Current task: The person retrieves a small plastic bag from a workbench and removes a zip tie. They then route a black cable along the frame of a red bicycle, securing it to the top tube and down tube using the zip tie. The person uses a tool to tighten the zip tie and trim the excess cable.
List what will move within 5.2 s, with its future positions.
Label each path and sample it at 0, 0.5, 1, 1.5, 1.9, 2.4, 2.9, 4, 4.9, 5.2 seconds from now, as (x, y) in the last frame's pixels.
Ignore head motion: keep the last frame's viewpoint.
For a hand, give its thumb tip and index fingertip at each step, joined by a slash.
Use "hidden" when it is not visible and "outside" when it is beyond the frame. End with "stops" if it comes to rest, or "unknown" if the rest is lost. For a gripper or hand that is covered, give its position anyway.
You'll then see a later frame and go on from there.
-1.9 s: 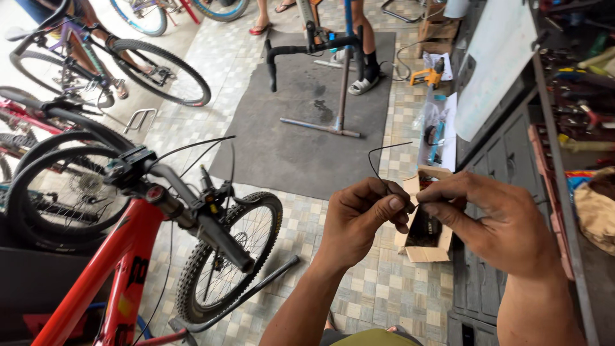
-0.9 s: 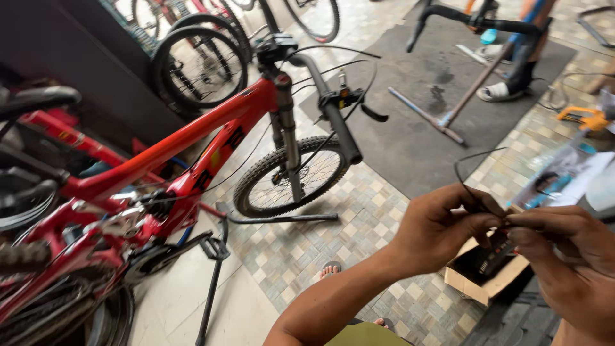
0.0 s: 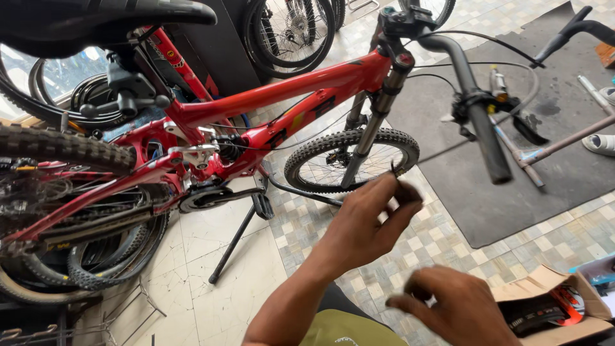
black zip tie: (393, 169) (338, 145) (344, 128) (347, 131) (351, 122) (342, 124) (342, 134) (340, 130) (339, 132) (337, 126)
left hand: (413, 208)/(408, 199) (333, 153)/(331, 154) (327, 116)/(327, 115) (329, 118)/(331, 114) (331, 117)/(335, 114) (335, 121)/(338, 116) (334, 123)/(341, 117) (332, 122)/(338, 117) (332, 123)/(333, 123) (334, 120)/(330, 124)
right hand: (403, 295)/(416, 289) (347, 154)/(349, 139) (352, 141)/(354, 137) (351, 142)/(354, 136) (348, 142)/(348, 134) (350, 140)/(343, 130) (343, 143)/(338, 131) (338, 138)/(336, 124) (334, 135)/(331, 124) (336, 132)/(340, 126)

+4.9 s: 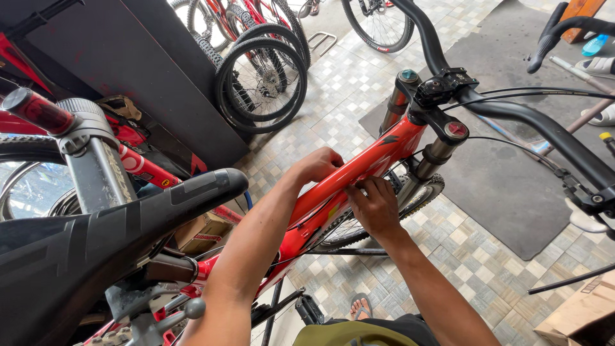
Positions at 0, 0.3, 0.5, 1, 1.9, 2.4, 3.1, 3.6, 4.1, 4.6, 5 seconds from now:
black zip tie: (354, 184) (350, 179) (348, 175) (342, 167) (362, 169) (360, 183) (352, 191) hidden hidden hidden (359, 183)
left hand: (342, 173)/(342, 172) (344, 171)/(340, 175) (345, 171)/(339, 178) (330, 164)/(331, 175) (360, 166)/(361, 161) (352, 185)/(356, 182) (349, 184)/(349, 188) (347, 182)/(347, 184) (355, 191)/(353, 184) (322, 208)/(315, 196) (354, 184)/(353, 167)
right hand: (351, 192)/(346, 182) (352, 187)/(355, 180) (351, 185)/(356, 177) (352, 185)/(360, 178) (360, 184)/(367, 182) (362, 199)/(368, 194) (377, 181)/(382, 174) (351, 185)/(354, 178) (356, 185)/(357, 183) (358, 181)/(356, 181) (356, 175)/(353, 174)

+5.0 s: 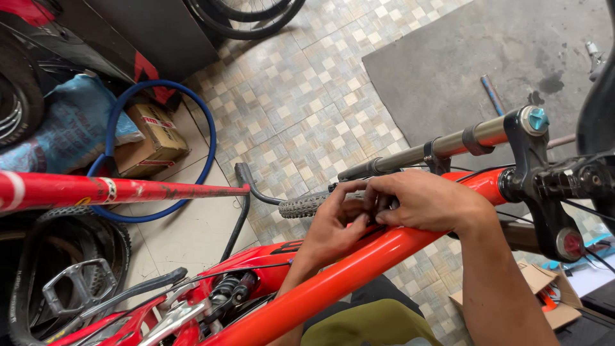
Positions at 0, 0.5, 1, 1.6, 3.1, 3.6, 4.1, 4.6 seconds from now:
left hand: (367, 216)/(370, 188) (364, 209)/(361, 197) (364, 214)/(366, 205) (367, 225)/(367, 218) (367, 222)/(365, 214) (367, 220)/(364, 214) (369, 217)/(368, 207) (367, 210)/(368, 202)
right hand: (379, 216)/(372, 206) (379, 215)/(372, 197) (387, 218)/(375, 211) (389, 217)/(379, 205) (382, 218)/(369, 206) (379, 216)/(370, 203) (377, 214)/(376, 200) (374, 209)/(384, 203)

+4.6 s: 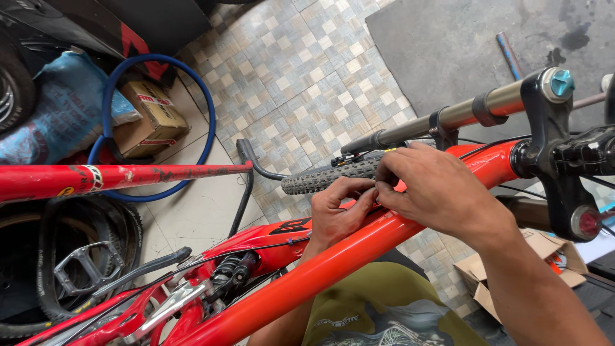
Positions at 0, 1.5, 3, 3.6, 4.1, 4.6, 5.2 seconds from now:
black zip tie: (377, 197) (380, 197) (376, 198) (374, 207) (369, 207) (366, 199) (363, 200)
left hand: (373, 192)/(374, 183) (373, 187)/(381, 188) (369, 195)/(374, 187) (368, 200)/(370, 191) (365, 204)/(365, 196) (365, 215)/(365, 205) (359, 227)/(358, 208)
right hand: (381, 191)/(392, 184) (388, 188)/(379, 176) (380, 192)/(380, 177) (372, 195)/(368, 183) (370, 196)/(371, 186) (369, 192)/(373, 180) (370, 196)/(368, 177)

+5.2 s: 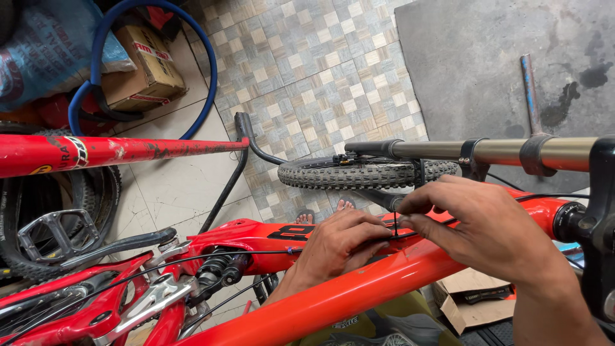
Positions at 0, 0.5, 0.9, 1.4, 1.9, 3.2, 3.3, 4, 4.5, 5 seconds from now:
black zip tie: (396, 225) (388, 221) (392, 220) (382, 210) hidden hidden hidden hidden hidden hidden
long black cable: (219, 254) (219, 254) (219, 254) (219, 254) (219, 254) hidden hidden (137, 235) (153, 224) (60, 271)
left hand: (386, 253)/(388, 231) (397, 247)/(390, 224) (398, 239)/(389, 226) (397, 226)/(397, 214) (407, 187)/(403, 182) (324, 197)/(332, 182) (329, 203)/(330, 185) (60, 287)/(74, 272) (72, 285)/(81, 266) (4, 294)/(21, 275)
right hand: (407, 224)/(406, 202) (395, 226)/(395, 211) (401, 216)/(404, 209) (394, 208)/(391, 190) (447, 213)/(454, 186) (464, 338)/(469, 318) (453, 344)/(457, 321) (275, 250)/(291, 238) (253, 295)/(251, 269) (245, 304)/(244, 276)

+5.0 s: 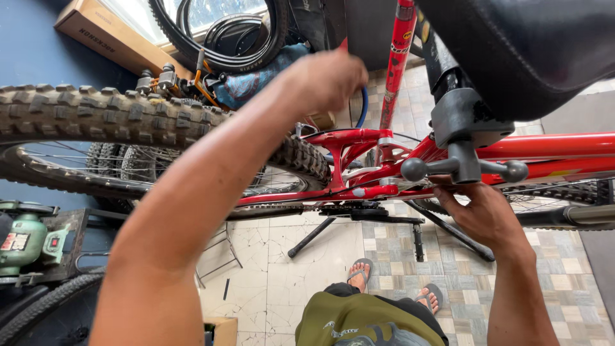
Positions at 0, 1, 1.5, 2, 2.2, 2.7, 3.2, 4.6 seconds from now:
long black cable: (317, 130) (345, 131) (345, 128) (334, 118) (324, 121) (316, 139) (314, 141) (319, 152)
left hand: (337, 102)/(346, 99) (255, 82)/(239, 58) (240, 73)/(234, 54) (239, 88)/(239, 86) (251, 133)/(259, 124) (277, 170)/(283, 153) (282, 161)/(281, 155) (264, 115)/(285, 110)
right hand: (438, 194)/(435, 183) (356, 125)/(366, 126) (355, 137)/(357, 128) (359, 154)/(362, 140) (355, 161)/(357, 147) (348, 172)/(352, 157) (342, 173)/(347, 158) (346, 179)/(351, 163)

